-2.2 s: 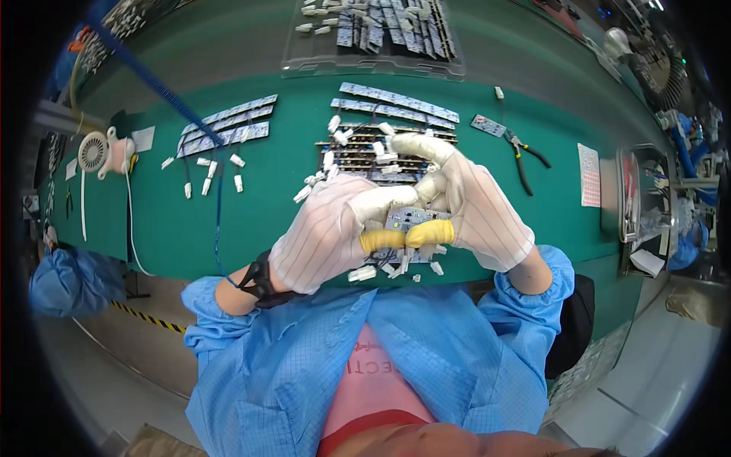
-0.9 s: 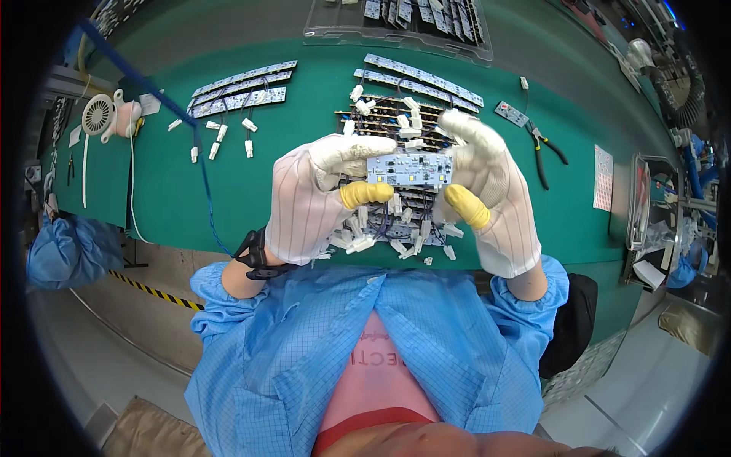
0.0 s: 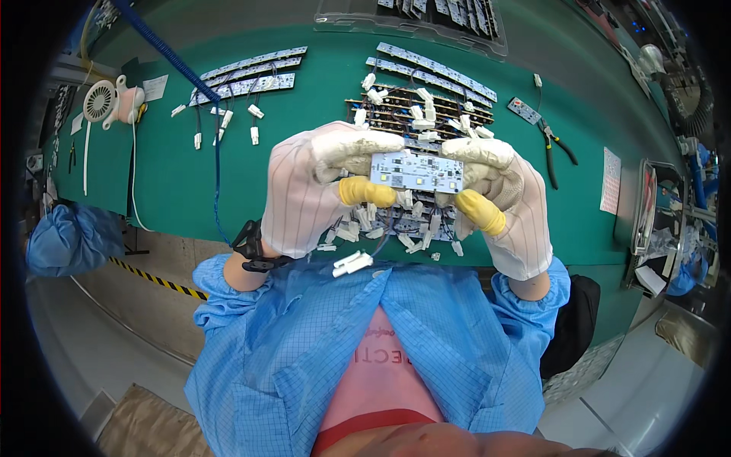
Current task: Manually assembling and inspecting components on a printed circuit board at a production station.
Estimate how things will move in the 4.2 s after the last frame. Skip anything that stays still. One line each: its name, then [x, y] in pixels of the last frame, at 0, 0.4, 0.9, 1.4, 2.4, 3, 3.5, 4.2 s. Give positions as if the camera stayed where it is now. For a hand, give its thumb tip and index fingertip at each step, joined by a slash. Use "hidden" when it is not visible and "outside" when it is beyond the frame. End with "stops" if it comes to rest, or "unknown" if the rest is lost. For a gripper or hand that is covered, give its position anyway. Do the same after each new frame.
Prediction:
small light-blue LED circuit board: [417, 173] [399, 171] [404, 171] [411, 165] [224, 60] stops
small light-blue LED circuit board: [524, 111] [524, 111] [524, 111] [524, 111] hidden [388, 130] [384, 129] [386, 119]
small red sticker: [516, 104] [516, 104] [516, 104] [516, 104] hidden [427, 125] [415, 109] [411, 95]
left hand: [395, 202]/[393, 144] [385, 194]/[380, 135] [386, 196]/[381, 137] [370, 197]/[376, 154] [181, 62]/[195, 37] [399, 164]/[380, 110] [393, 162]/[387, 99] [387, 154]/[383, 99]
right hand: [457, 197]/[452, 150] [441, 198]/[446, 148] [443, 197]/[450, 144] [440, 222]/[439, 176] [527, 99]/[530, 73] [471, 159]/[495, 63] [438, 133]/[519, 59] [435, 103]/[498, 49]

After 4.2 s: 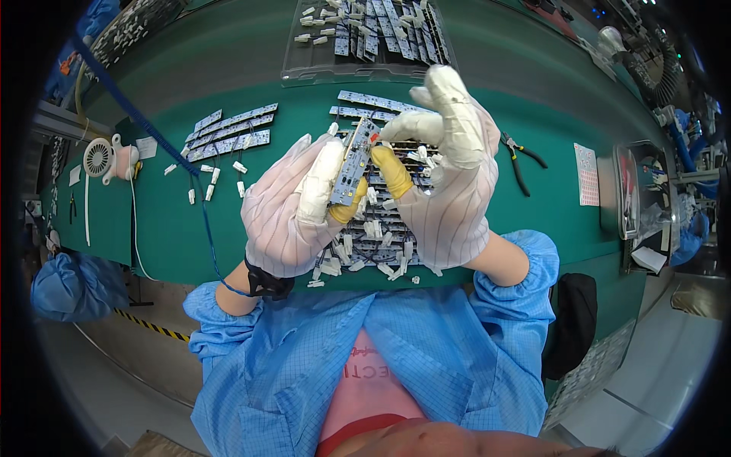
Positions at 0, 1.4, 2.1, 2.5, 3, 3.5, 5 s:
small light-blue LED circuit board: [354, 162] [354, 110] [364, 115] [362, 120] [368, 130] [368, 129] [333, 102]
left hand: [351, 196]/[335, 151] [319, 106]/[306, 88] [309, 103]/[324, 95] [314, 108]/[317, 96] [312, 130]/[327, 107] [316, 118]/[330, 108] [307, 106]/[312, 86]
right hand: [382, 145]/[420, 88] [581, 145]/[588, 137] [580, 142]/[583, 128] [580, 147]/[577, 137] [584, 145]/[582, 134] [600, 137]/[603, 122] [652, 230]/[653, 227]

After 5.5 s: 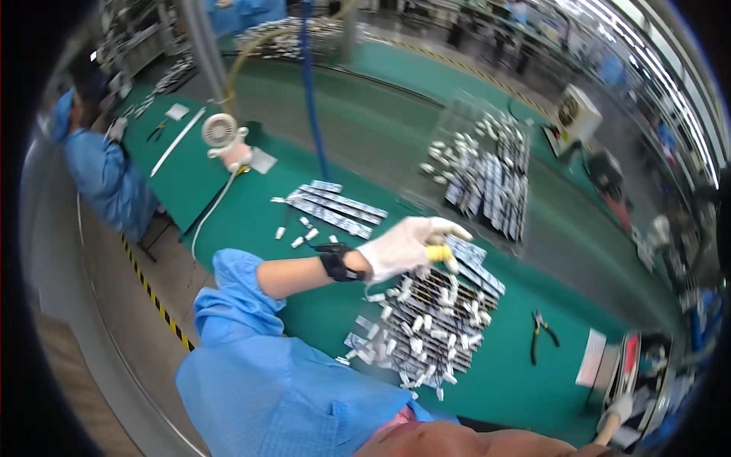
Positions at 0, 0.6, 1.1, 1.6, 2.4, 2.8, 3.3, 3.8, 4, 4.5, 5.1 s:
small light-blue LED circuit board: [463, 250] [447, 235] [442, 242] [473, 249] [471, 251] [470, 252] [473, 252] [377, 168] [392, 180] [376, 190] [432, 302]
pink and black cleaning brush: hidden hidden hidden [535, 301] [526, 284] [521, 284] [533, 287] hidden hidden hidden hidden
left hand: [450, 253]/[464, 237] [437, 240]/[453, 224] [430, 231]/[439, 227] [451, 244]/[469, 238] [447, 256]/[470, 240] [443, 258]/[466, 239] [449, 253]/[469, 237] [357, 164]/[367, 149] [374, 175]/[383, 161] [358, 186]/[370, 173] [426, 309]/[428, 284]
right hand: [615, 398]/[616, 401] [620, 431]/[618, 419] [636, 416]/[643, 401] [550, 319]/[550, 298] [537, 298]/[536, 280] [535, 297]/[533, 279] [546, 301]/[545, 283] [614, 386]/[619, 390] [608, 389]/[615, 392] [613, 378]/[623, 376] [476, 355]/[517, 293]

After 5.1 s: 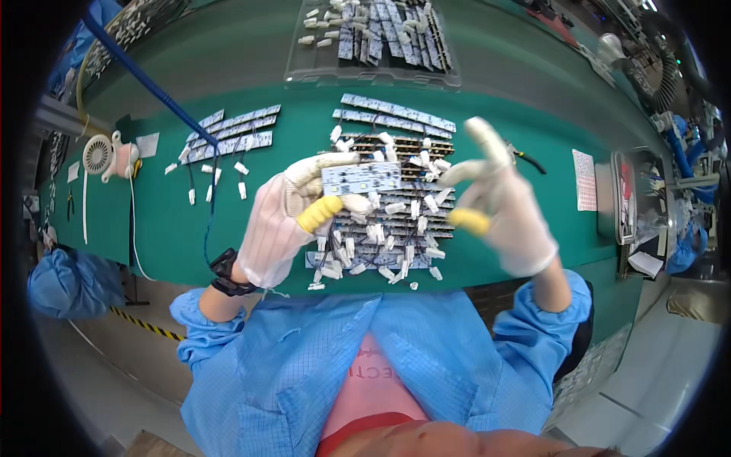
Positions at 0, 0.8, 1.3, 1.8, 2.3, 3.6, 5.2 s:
small light-blue LED circuit board: [361, 178] [371, 213] [371, 213] [371, 222] [373, 219] [369, 223] [393, 173]
left hand: [353, 192]/[349, 159] [352, 235]/[339, 190] [350, 231]/[339, 187] [352, 231]/[345, 184] [352, 233]/[342, 192] [350, 243]/[335, 187] [366, 179]/[380, 149]
right hand: [454, 218]/[470, 126] [400, 229]/[409, 187] [393, 240]/[406, 191] [393, 256]/[405, 205] [390, 250]/[406, 202] [395, 245]/[410, 202] [434, 214]/[481, 136]

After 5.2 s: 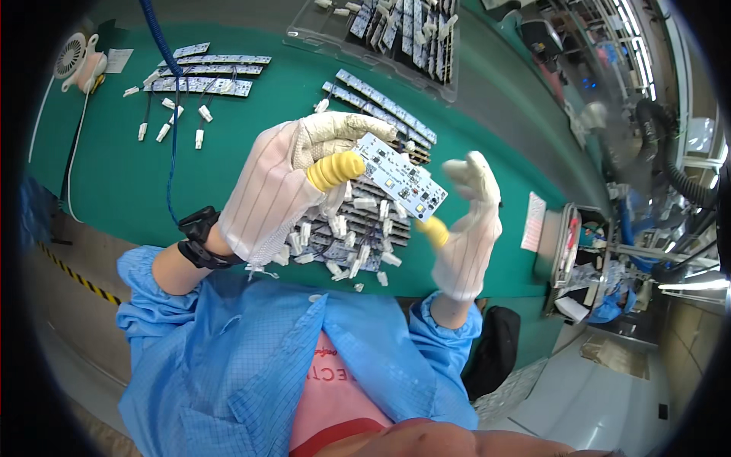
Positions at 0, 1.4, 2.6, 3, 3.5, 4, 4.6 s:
small light-blue LED circuit board: [399, 176] [413, 181] [374, 165] [351, 210] [331, 216] [337, 224] [344, 231]
left hand: [376, 175]/[386, 145] [354, 179]/[379, 152] [355, 157]/[344, 118] [342, 225]/[322, 172] [307, 224]/[292, 163] [321, 228]/[306, 165] [334, 236]/[322, 175]
right hand: [405, 223]/[474, 163] [471, 207]/[501, 186] [472, 210]/[502, 190] [364, 252]/[417, 187] [339, 256]/[378, 203] [337, 261]/[380, 214] [342, 264]/[388, 224]

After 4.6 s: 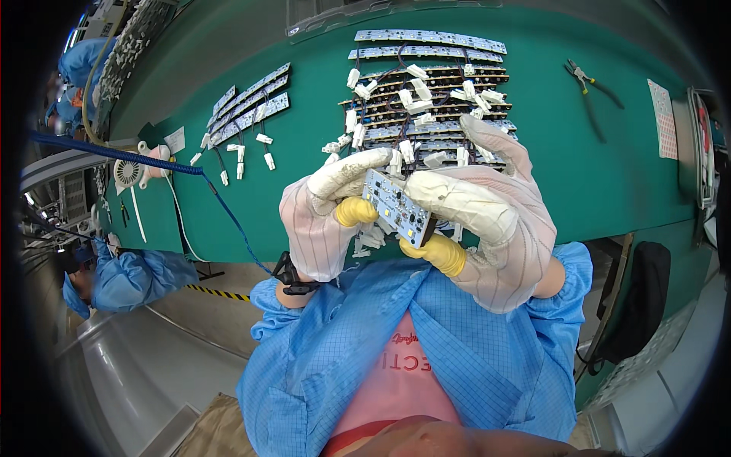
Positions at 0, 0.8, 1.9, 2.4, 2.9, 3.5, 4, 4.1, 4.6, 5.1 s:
small light-blue LED circuit board: [396, 207] [395, 193] [421, 195] [415, 191] [403, 190] [403, 192] [405, 193] [406, 193] [407, 192] [411, 189]
cutting pliers with dark and yellow handles: [588, 86] [588, 86] [588, 86] [588, 86] [597, 94] [527, 221] [527, 217] [527, 218] [527, 218] [517, 215]
left hand: [391, 214]/[369, 150] [372, 228]/[347, 150] [392, 207]/[378, 149] [396, 229]/[392, 151] [398, 226]/[396, 157] [405, 238]/[389, 164] [405, 238]/[391, 163] [406, 239]/[391, 163] [408, 243]/[394, 163] [399, 210]/[381, 153]
right hand: [400, 246]/[421, 192] [416, 224]/[434, 161] [434, 238]/[464, 171] [428, 238]/[454, 166] [593, 113]/[609, 87] [499, 253]/[572, 185] [502, 253]/[571, 180] [501, 254]/[573, 178] [500, 254]/[574, 181] [497, 248]/[567, 175]

